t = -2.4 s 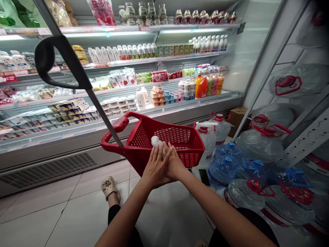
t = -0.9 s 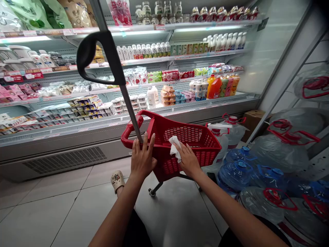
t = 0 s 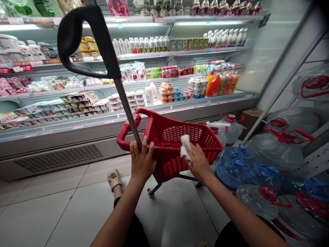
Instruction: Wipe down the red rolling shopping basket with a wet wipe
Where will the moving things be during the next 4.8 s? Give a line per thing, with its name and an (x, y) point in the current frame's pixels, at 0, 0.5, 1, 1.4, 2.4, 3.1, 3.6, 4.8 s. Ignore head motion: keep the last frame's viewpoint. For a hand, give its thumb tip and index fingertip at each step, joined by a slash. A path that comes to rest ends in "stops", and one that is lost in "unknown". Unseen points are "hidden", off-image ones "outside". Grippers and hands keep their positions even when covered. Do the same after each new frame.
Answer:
red rolling shopping basket: (174, 144) (172, 144) (172, 143) (170, 140) (169, 140) (171, 141) (172, 141) (164, 140)
white wet wipe: (186, 148) (176, 149) (159, 148) (194, 147) (185, 147) (194, 149) (173, 147) (190, 151)
left hand: (153, 159)/(153, 144) (151, 157)/(153, 143) (151, 156)/(153, 142) (149, 154)/(150, 139) (156, 155)/(158, 141) (164, 158)/(171, 142) (166, 158)/(169, 140) (169, 161)/(172, 145)
right hand: (186, 158)/(184, 143) (182, 161)/(178, 145) (159, 160)/(159, 142) (197, 160)/(192, 145) (186, 157)/(184, 144) (199, 157)/(193, 144) (178, 158)/(171, 144) (193, 160)/(187, 148)

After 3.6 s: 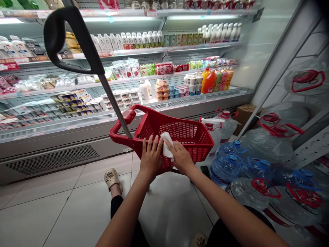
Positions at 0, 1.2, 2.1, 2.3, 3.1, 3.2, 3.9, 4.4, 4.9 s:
red rolling shopping basket: (166, 139) (158, 138) (159, 141) (160, 141) (165, 141) (165, 141) (168, 142) stops
white wet wipe: (167, 145) (184, 148) (166, 156) (176, 161) (163, 174) (167, 172) (175, 176) (169, 174) (164, 178)
left hand: (160, 156)/(163, 138) (163, 159)/(166, 143) (166, 164)/(166, 147) (163, 160)/(164, 146) (153, 152)/(154, 143) (153, 152)/(154, 144) (160, 159)/(162, 149) (160, 157)/(162, 149) (161, 156)/(164, 148)
right hand: (172, 156)/(165, 142) (187, 157)/(181, 145) (171, 166)/(165, 152) (184, 172)/(174, 157) (173, 181)/(161, 169) (181, 181)/(167, 170) (191, 191)/(173, 177) (181, 183)/(166, 170) (175, 187)/(163, 168)

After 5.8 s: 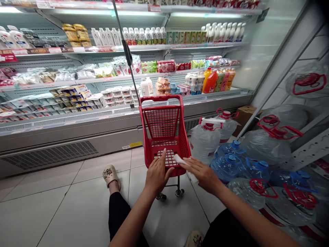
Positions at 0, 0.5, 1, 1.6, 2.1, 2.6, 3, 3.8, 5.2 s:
red rolling shopping basket: (164, 139) (161, 140) (157, 140) (157, 139) (157, 140) (153, 143) (152, 143) stops
white wet wipe: (184, 165) (178, 156) (172, 151) (157, 166) (155, 155) (170, 138) (164, 145) (185, 124) (171, 138)
left hand: (173, 168)/(167, 151) (163, 172)/(165, 167) (157, 171)/(159, 161) (160, 170)/(152, 153) (152, 162)/(142, 148) (144, 164)/(139, 151) (152, 164)/(149, 150) (167, 159)/(164, 143) (169, 158)/(164, 144)
right hand: (198, 173)/(180, 164) (192, 169)/(175, 156) (182, 155)/(166, 150) (160, 169)/(152, 166) (166, 160)/(152, 154) (180, 142)/(168, 134) (175, 148)/(162, 142) (198, 131)/(184, 123) (184, 144)/(172, 138)

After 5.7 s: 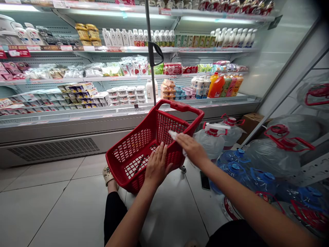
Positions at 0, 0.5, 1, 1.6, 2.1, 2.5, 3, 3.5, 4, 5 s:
white wet wipe: (176, 139) (179, 135) (177, 136) (170, 144) (158, 153) (168, 146) (173, 142) (169, 147) (155, 161) (151, 162)
left hand: (170, 162)/(167, 146) (142, 172)/(154, 158) (143, 172)/(148, 157) (141, 172)/(140, 155) (143, 172)/(138, 157) (147, 171)/(143, 157) (151, 172)/(149, 159) (148, 176)/(143, 159) (148, 176)/(143, 160) (146, 172)/(134, 157)
right hand: (185, 146)/(175, 138) (190, 143)/(178, 134) (190, 145)/(177, 136) (178, 153)/(165, 143) (166, 165)/(152, 155) (179, 157)/(166, 146) (183, 149)/(171, 141) (178, 150)/(168, 146) (167, 165)/(155, 161) (160, 171)/(148, 166)

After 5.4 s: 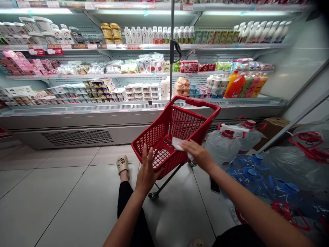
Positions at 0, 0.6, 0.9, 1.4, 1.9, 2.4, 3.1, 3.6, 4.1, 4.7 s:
white wet wipe: (180, 145) (179, 149) (187, 138) (194, 132) (205, 118) (181, 147) (209, 126) (224, 121) (193, 135) (186, 141)
left hand: (161, 166)/(152, 149) (163, 166)/(165, 155) (163, 165)/(165, 156) (164, 166)/(166, 158) (157, 165)/(161, 161) (179, 161)/(176, 146) (174, 166)/(175, 152) (172, 166)/(175, 152) (174, 163)/(175, 148) (177, 164)/(177, 149)
right hand: (191, 151)/(179, 145) (180, 157)/(170, 151) (198, 142)/(187, 136) (201, 146)/(192, 133) (213, 127)/(203, 118) (184, 152)/(175, 147) (224, 137)/(209, 129) (230, 135)/(219, 125) (201, 139)/(192, 133) (190, 148)/(180, 141)

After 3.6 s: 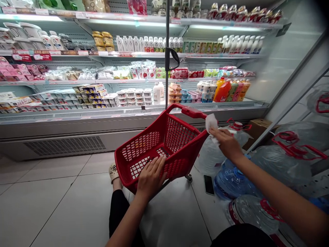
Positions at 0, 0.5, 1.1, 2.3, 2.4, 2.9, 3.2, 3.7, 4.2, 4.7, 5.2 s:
red rolling shopping basket: (161, 150) (161, 147) (163, 147) (165, 144) (166, 144) (165, 145) (165, 143) (161, 146) (161, 145) (162, 142) (165, 140)
white wet wipe: (212, 126) (184, 139) (178, 145) (186, 136) (182, 140) (176, 147) (179, 145) (172, 148) (169, 168) (170, 154) (170, 162)
left hand: (164, 172)/(167, 157) (166, 169)/(167, 154) (169, 169)/(168, 154) (158, 170)/(162, 158) (157, 170)/(160, 158) (157, 171)/(157, 157) (160, 170)/(162, 155) (159, 173)/(160, 159) (166, 173)/(164, 155) (153, 170)/(152, 158) (167, 167)/(165, 151)
right hand: (218, 139)/(207, 129) (191, 144)/(183, 138) (182, 152)/(171, 146) (193, 140)/(184, 134) (190, 144)/(180, 138) (184, 150)/(175, 146) (184, 148)/(175, 142) (180, 152)/(170, 148) (169, 170)/(159, 164) (183, 161)/(171, 154) (180, 170)/(169, 159)

